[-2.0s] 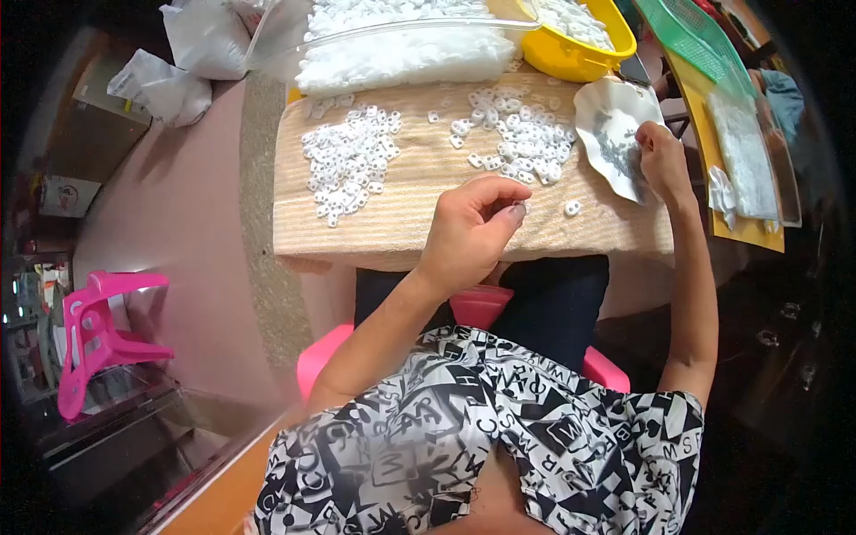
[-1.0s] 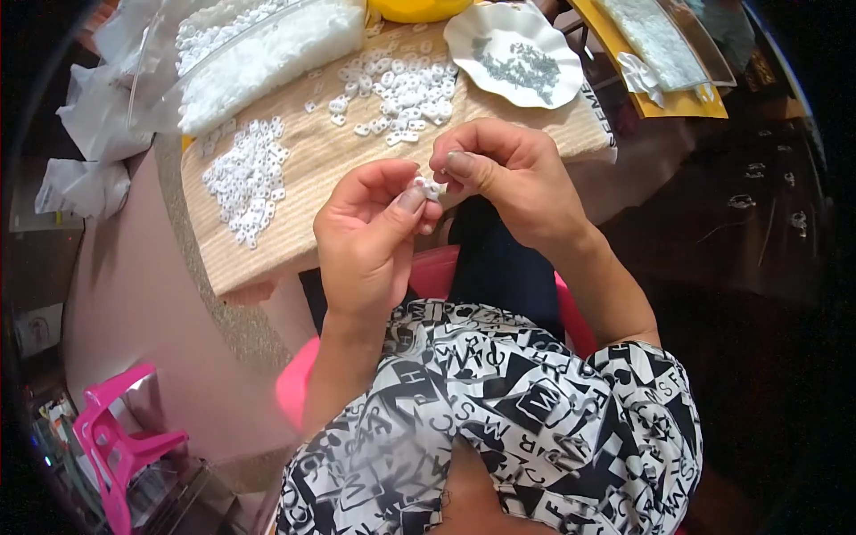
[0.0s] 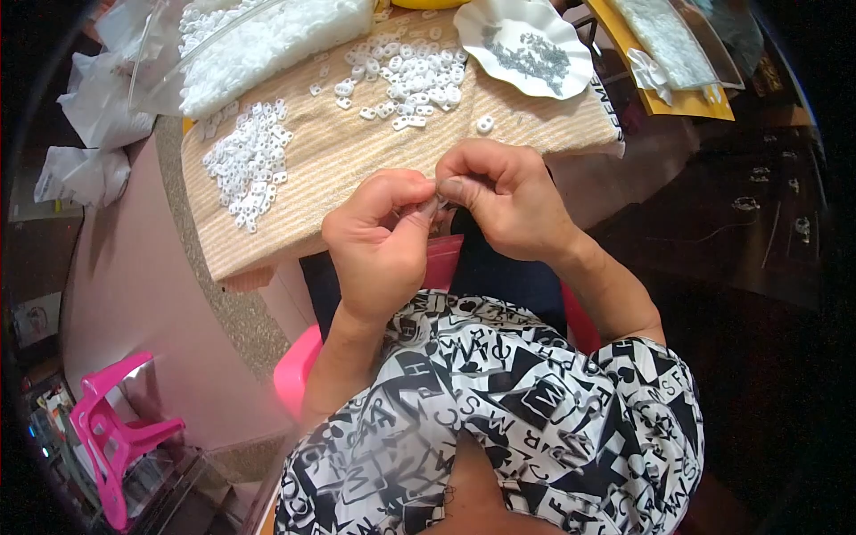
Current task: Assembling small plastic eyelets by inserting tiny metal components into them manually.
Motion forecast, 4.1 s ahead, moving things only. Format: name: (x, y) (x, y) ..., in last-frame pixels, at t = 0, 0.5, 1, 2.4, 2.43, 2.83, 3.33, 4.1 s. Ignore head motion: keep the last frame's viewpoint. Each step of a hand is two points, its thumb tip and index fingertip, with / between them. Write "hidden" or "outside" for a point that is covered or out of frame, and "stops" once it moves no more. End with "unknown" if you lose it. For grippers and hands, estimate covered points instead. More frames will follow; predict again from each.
white plastic eyelet base: (439, 201) (425, 179) (431, 181) hidden hidden hidden hidden hidden
white plastic eyelet base: (344, 103) (344, 103) (344, 103) (344, 103) (344, 103) (370, 116) (410, 139) (432, 168)
left hand: (430, 197)/(431, 189) (416, 182)/(414, 164) (423, 186)/(419, 167) (248, 158)/(247, 141) (257, 149)/(256, 133) (337, 104)/(334, 101) (406, 136)/(401, 132) (433, 174)/(423, 163)
right hand: (447, 185)/(445, 188) (447, 161)/(433, 168) (448, 176)/(443, 173) (487, 131)/(482, 125) (487, 128)/(483, 124) (483, 126)/(476, 121) (459, 140)/(451, 147) (453, 155)/(443, 161)

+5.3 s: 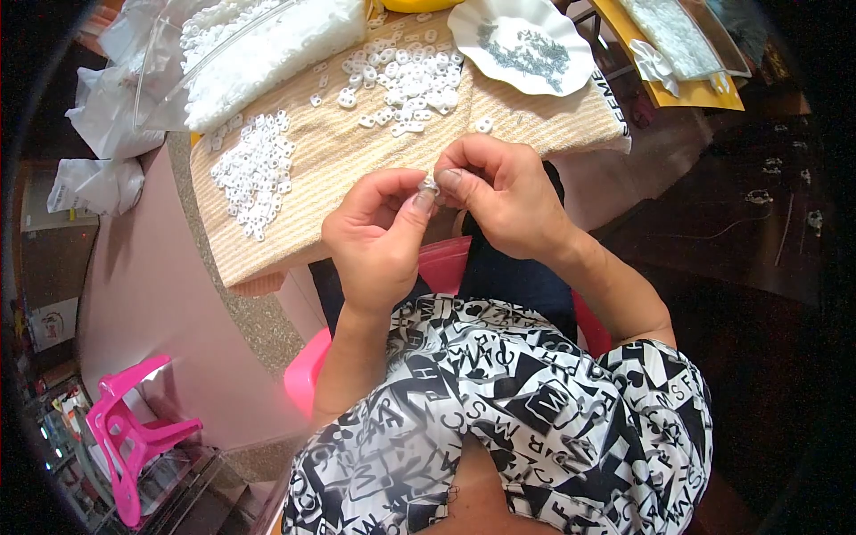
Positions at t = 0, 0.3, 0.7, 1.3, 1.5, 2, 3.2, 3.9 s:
white plastic eyelet base: (429, 186) (433, 188) (426, 186) (410, 177) (382, 168) (347, 165) (445, 196) (450, 204)
white plastic eyelet cap: hidden hidden hidden hidden hidden hidden (466, 178) (456, 193)
left hand: (426, 191)/(422, 175) (432, 193)/(427, 182) (426, 190)/(421, 180) (413, 184)/(407, 167) (392, 175)/(386, 159) (359, 172)/(353, 156) (436, 209)/(432, 180) (443, 210)/(440, 188)
right hand: (443, 177)/(443, 183) (444, 181)/(446, 184) (443, 181)/(443, 183) (447, 155)/(444, 161) (447, 118)/(444, 117) (380, 72)/(379, 66) (479, 183)/(467, 168) (470, 202)/(456, 183)

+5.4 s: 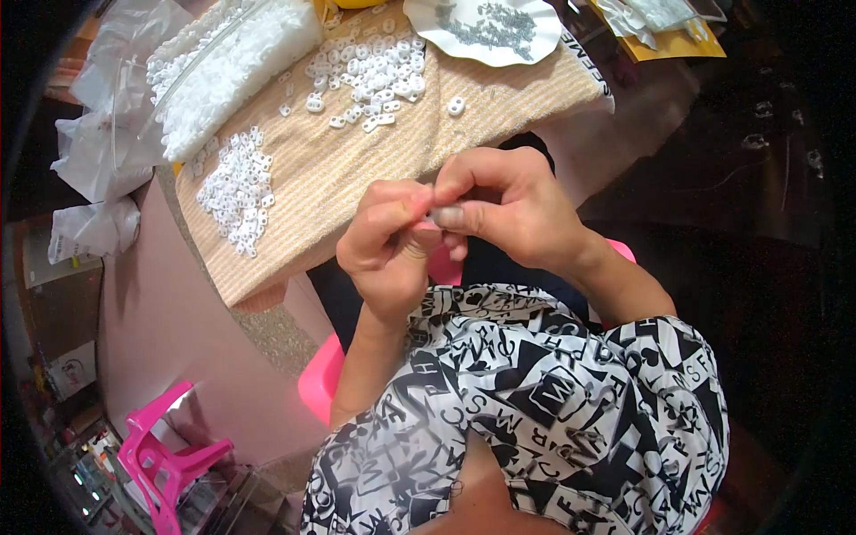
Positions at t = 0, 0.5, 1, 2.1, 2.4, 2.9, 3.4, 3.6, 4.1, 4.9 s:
white plastic eyelet base: (429, 219) (422, 189) (409, 174) hidden hidden hidden hidden hidden hidden hidden
white plastic eyelet cap: (432, 214) (427, 182) (413, 165) hidden hidden hidden hidden hidden hidden hidden
white plastic eyelet base: hidden hidden hidden hidden hidden hidden hidden hidden (318, 115) (370, 139)
left hand: (431, 232)/(426, 191) (409, 200)/(402, 154) (392, 183)/(396, 152) (381, 181)/(381, 162) (389, 181)/(386, 162) (364, 173)/(362, 156) (317, 154)/(307, 144) (308, 129)/(300, 118) (317, 120)/(309, 111) (373, 144)/(364, 135)
right hand: (442, 215)/(436, 210) (439, 183)/(423, 173) (425, 169)/(413, 156) outside (509, 1)/outside (504, 7)/(499, 4) (504, 2)/outside outside (512, 9)/(506, 6) (410, 107)/(407, 118)

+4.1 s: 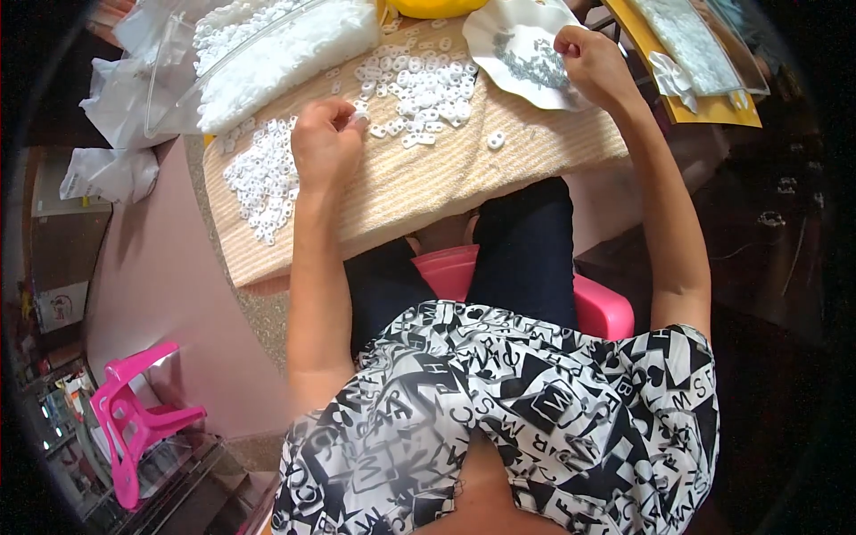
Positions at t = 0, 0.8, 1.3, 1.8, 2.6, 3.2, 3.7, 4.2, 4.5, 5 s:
white plastic eyelet base: (358, 116) (410, 158) (414, 186) (427, 189) (422, 204) (426, 208) (423, 203) (424, 205) (426, 209) (428, 213)
left hand: (357, 121)/(350, 110) (412, 164)/(405, 152) (407, 197)/(404, 173) (422, 202)/(419, 186) (416, 215)/(408, 194) (423, 214)/(416, 204) (419, 209)/(411, 196) unknown
right hand: (567, 50)/(562, 45) (457, 137)/(450, 147) (446, 173)/(438, 174) (442, 176)/(433, 183) (442, 189)/(438, 198) (441, 198)/(439, 208) (440, 195)/(432, 199) (446, 198)/(439, 195) (441, 205)/(438, 204) (439, 207)/(440, 211)

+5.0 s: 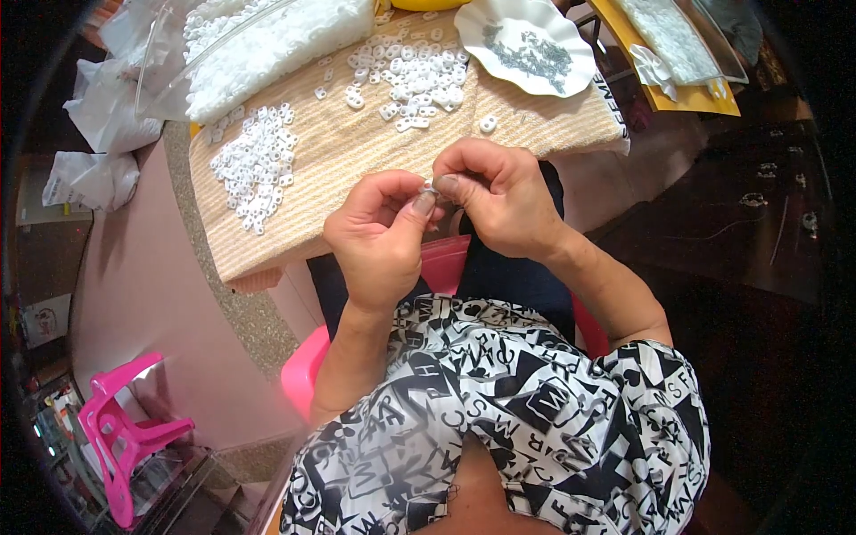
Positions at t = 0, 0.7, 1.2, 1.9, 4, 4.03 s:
white plastic eyelet base: (429, 190) (419, 171) (333, 156) (335, 156) (444, 186) (445, 186)
white plastic eyelet cap: (354, 98) (354, 98) (354, 98) (353, 100) (457, 178) (457, 177)
left hand: (427, 191)/(422, 182) (416, 178)/(406, 165) (333, 162)/(325, 146) (335, 163)/(328, 148) (439, 192)/(441, 172) (439, 192)/(441, 172)
right hand: (440, 184)/(441, 188) (452, 151)/(440, 156) (424, 96)/(417, 88) (363, 104)/(364, 97) (460, 181)/(445, 166) (461, 180)/(446, 165)

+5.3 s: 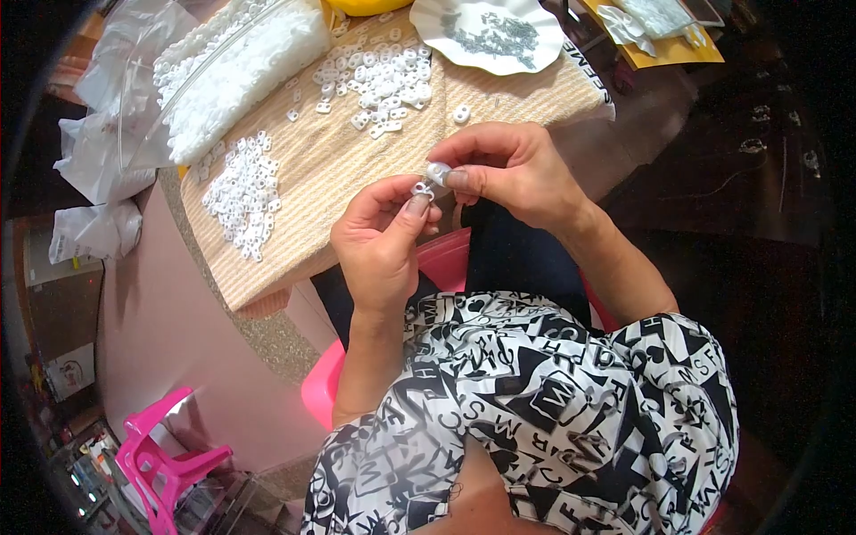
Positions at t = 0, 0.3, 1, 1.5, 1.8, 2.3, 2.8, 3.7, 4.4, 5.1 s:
white plastic eyelet base: (423, 191) (421, 191) (421, 194) (439, 221) (438, 222) (438, 223) (433, 196) hidden hidden hidden
white plastic eyelet cap: (439, 174) (436, 175) (428, 183) (441, 206) (439, 211) (439, 215) (435, 187) hidden hidden hidden
left hand: (419, 199)/(413, 177) (419, 199)/(413, 178) (424, 203)/(416, 180) (447, 231)/(437, 187) (448, 231)/(434, 197) (453, 228)/(436, 204) (435, 214)/(425, 172) (412, 193)/(398, 166) (379, 182)/(369, 166) (319, 116)/(315, 106)
right hand: (451, 176)/(434, 158) (450, 179)/(431, 157) (443, 185)/(424, 172) (451, 203)/(455, 199) (451, 213)/(453, 208) (452, 215)/(454, 213) (449, 185)/(441, 182) outside (514, 22)/(507, 14) (520, 29)/(509, 24)

